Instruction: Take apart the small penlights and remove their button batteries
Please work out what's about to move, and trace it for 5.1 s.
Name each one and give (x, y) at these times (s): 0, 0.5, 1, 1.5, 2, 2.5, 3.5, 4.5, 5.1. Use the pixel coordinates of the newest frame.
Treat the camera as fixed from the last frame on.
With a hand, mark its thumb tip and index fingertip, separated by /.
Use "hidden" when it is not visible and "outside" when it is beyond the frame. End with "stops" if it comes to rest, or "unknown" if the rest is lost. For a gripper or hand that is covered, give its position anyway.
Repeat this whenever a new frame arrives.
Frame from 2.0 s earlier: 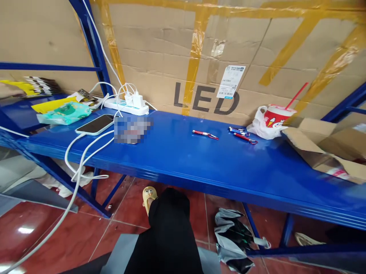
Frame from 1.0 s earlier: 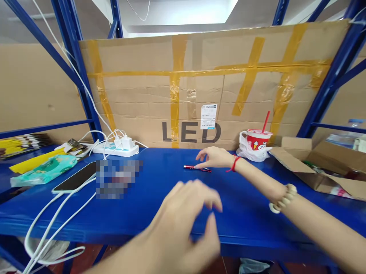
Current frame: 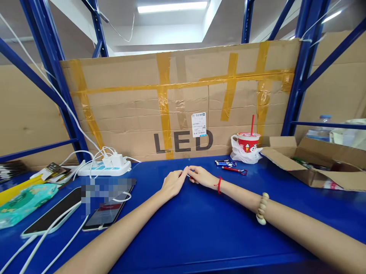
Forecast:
red penlight: (188, 174) (187, 175) (188, 180) (187, 178) (188, 182) (186, 174) (191, 172) (188, 169) (190, 181)
left hand: (186, 169)/(186, 182) (184, 170)/(180, 184) (185, 173)/(180, 189) (185, 173)/(181, 187) (186, 176)/(180, 189) (183, 169)/(182, 183) (189, 172)/(189, 179) (189, 172)/(191, 175) (194, 183)/(194, 183)
right hand: (185, 170)/(186, 177) (186, 179)/(182, 179) (185, 185)/(190, 192) (185, 183)/(186, 189) (185, 188)/(196, 192) (188, 175)/(183, 178) (192, 165)/(187, 165) (188, 166)/(186, 167) (193, 176)/(191, 177)

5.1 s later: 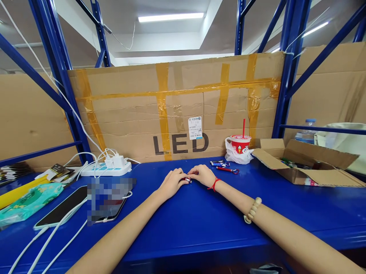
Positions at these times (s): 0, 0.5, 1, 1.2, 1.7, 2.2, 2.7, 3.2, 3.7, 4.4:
red penlight: (227, 170) (227, 170) (227, 170) (228, 170) (206, 169) (198, 169) (182, 168) (181, 169) (178, 170) (177, 169)
left hand: (189, 180)/(190, 180) (187, 178)/(190, 176) (187, 178)/(188, 179) (187, 178)/(188, 179) (186, 179)/(188, 179) (186, 179)/(188, 178) (183, 173)/(182, 158) (175, 172)/(179, 173) (178, 172)/(178, 174) (178, 168)/(176, 175)
right hand: (189, 175)/(187, 176) (197, 169)/(191, 168) unknown

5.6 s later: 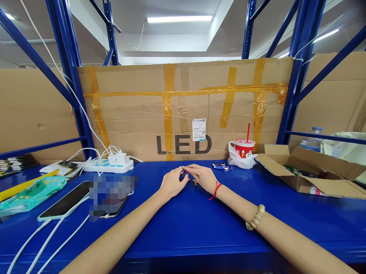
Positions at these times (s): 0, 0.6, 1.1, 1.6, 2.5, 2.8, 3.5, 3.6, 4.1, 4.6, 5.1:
right hand: (190, 171)/(181, 168) (188, 172)/(181, 167) (186, 176)/(181, 169) (186, 175)/(181, 167) (186, 178)/(188, 180) (187, 175)/(187, 180) (188, 167)/(181, 166) (188, 167)/(182, 166) (194, 164)/(189, 164) (199, 169)/(196, 168) (189, 164)/(185, 165)

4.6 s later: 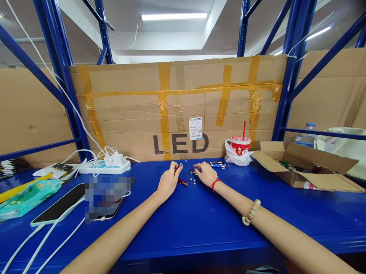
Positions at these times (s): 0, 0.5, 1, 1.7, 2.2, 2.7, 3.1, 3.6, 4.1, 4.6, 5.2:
red penlight: (183, 183) (183, 183) (183, 183) (183, 183) (183, 183) (183, 183) (183, 183) (180, 176) (181, 176) (180, 178) (185, 167)
red penlight: (178, 167) (182, 168) (183, 168) (187, 175) (186, 173) (184, 173) (184, 173) (192, 165) (197, 167) hidden hidden
left hand: (181, 167)/(179, 169) (183, 170)/(184, 173) (183, 169)/(186, 172) (186, 175)/(190, 175) (183, 174)/(189, 173) (180, 174)/(187, 176) (177, 175)/(182, 176) (181, 175)/(183, 170) (181, 176)/(184, 175) (174, 170)/(178, 168) (182, 173)/(183, 168)
right hand: (196, 168)/(193, 167) (185, 163)/(182, 165) (186, 164)/(183, 166) (190, 162)/(187, 165) (190, 173)/(188, 176) (186, 170)/(183, 175) (182, 177)/(178, 172) (195, 167)/(192, 165) (201, 168)/(199, 165) (187, 171)/(184, 169) (192, 168)/(190, 167)

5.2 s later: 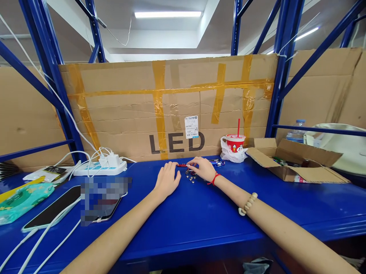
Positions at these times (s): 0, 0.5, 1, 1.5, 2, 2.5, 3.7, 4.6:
red penlight: (182, 165) (193, 167) stops
blue penlight: (214, 161) (212, 161) (211, 161) (210, 161) (210, 160) (194, 159) (180, 173) (176, 171)
left hand: (178, 171)/(180, 167) (178, 174)/(179, 175) (178, 174)/(179, 176) (177, 175)/(179, 176) (177, 175)/(179, 176) (179, 175)/(179, 161) (178, 176)/(179, 179) (177, 168)/(177, 178)
right hand: (188, 166)/(187, 166) (199, 165)/(198, 167) (204, 164)/(211, 162) (211, 166)/(214, 163) (206, 167)/(211, 165) (191, 160)/(191, 157) (184, 161)/(177, 167) (179, 173)/(174, 171)

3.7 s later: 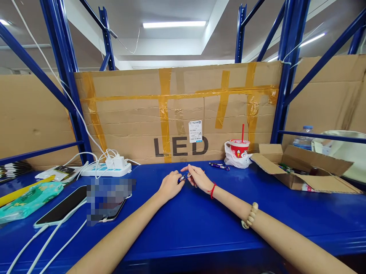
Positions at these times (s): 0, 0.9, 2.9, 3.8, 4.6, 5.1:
left hand: (182, 180)/(182, 182) (181, 172)/(181, 182) unknown
right hand: (188, 165)/(180, 170) (183, 177)/(178, 174) (185, 170)/(179, 172) (185, 167)/(179, 168) (182, 173)/(178, 170) (183, 175)/(179, 173)

